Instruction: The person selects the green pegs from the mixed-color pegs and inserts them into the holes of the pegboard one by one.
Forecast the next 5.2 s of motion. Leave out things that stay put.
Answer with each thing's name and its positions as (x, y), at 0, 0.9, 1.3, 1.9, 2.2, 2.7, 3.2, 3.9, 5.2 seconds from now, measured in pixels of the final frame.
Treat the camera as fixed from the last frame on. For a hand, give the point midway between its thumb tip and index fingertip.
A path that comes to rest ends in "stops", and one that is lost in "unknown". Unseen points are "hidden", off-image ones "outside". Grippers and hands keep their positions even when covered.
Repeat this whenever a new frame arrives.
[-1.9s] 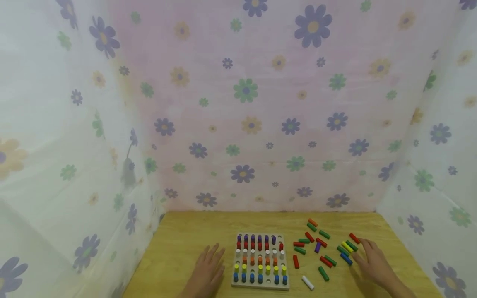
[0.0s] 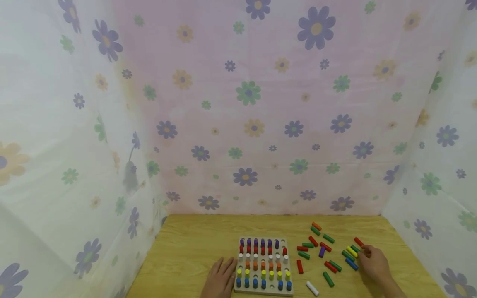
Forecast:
green wooden peg: (356, 248) (355, 249) (356, 249) (360, 249) (347, 246) (325, 241) (306, 242) (287, 244) (249, 235)
right hand: (355, 251) (353, 252) (353, 254) (355, 253) (344, 249) (321, 242) (303, 241) (281, 243) (244, 235)

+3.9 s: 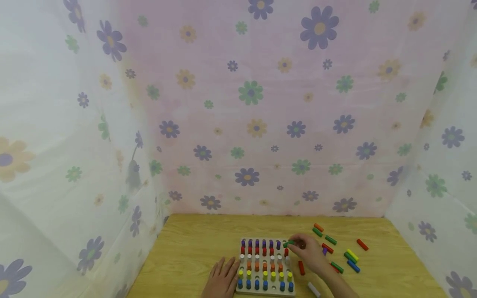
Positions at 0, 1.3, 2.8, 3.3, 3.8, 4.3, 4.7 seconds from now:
green wooden peg: (288, 244) (250, 235) (247, 237) stops
right hand: (283, 244) (245, 235) (240, 235) (237, 237) (239, 234) (250, 235) (262, 240)

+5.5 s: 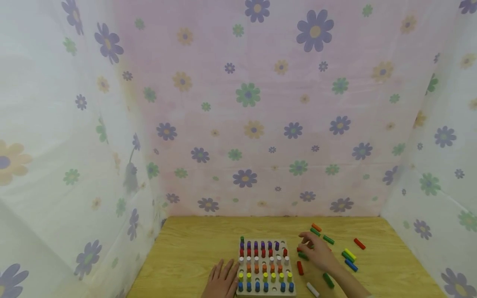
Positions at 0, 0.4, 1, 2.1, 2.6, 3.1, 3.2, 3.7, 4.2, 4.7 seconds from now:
green wooden peg: (329, 239) (329, 239) (329, 239) (329, 239) (328, 239) (329, 241) (329, 238) (328, 234) (325, 233) (315, 236)
left hand: (238, 292) (238, 291) (238, 283) (236, 275) stops
right hand: (291, 240) (311, 240) (324, 240) (325, 241) (326, 244) (325, 246) (326, 245) (325, 235) (318, 233) (311, 235)

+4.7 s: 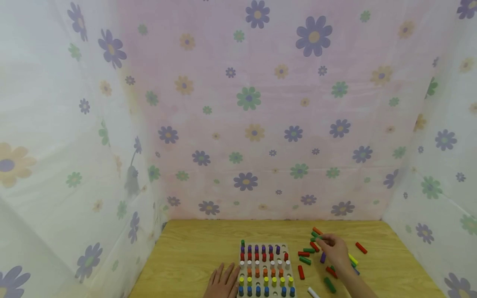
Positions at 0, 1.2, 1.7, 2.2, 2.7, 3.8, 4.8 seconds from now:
green wooden peg: (315, 239) (278, 243) (263, 242) (255, 238) (253, 241) (251, 241) (250, 243)
right hand: (312, 238) (273, 242) (259, 239) (250, 236) (248, 238) stops

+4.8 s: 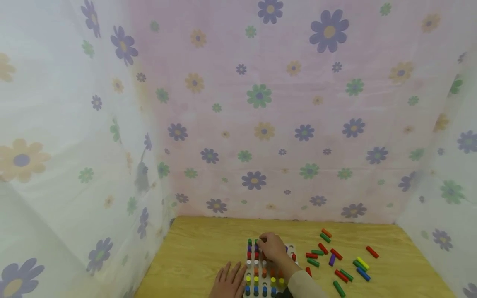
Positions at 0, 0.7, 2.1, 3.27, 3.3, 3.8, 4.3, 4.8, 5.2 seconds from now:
green wooden peg: (313, 262) (313, 262) (313, 262) (313, 264) (312, 264) (311, 262) (303, 258) (296, 257) (287, 255)
left hand: (242, 274) (245, 288) (245, 286) unknown
right hand: (253, 239) (270, 248) (313, 264) (308, 269) (308, 269) (306, 266) (298, 260) (290, 258) (279, 255)

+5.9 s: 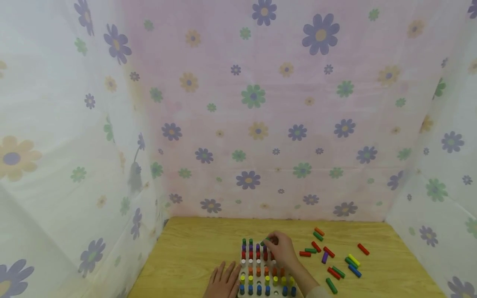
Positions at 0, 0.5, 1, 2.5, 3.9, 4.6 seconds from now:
right hand: (260, 240) (258, 235) (255, 238) (252, 242) (272, 243) (288, 247)

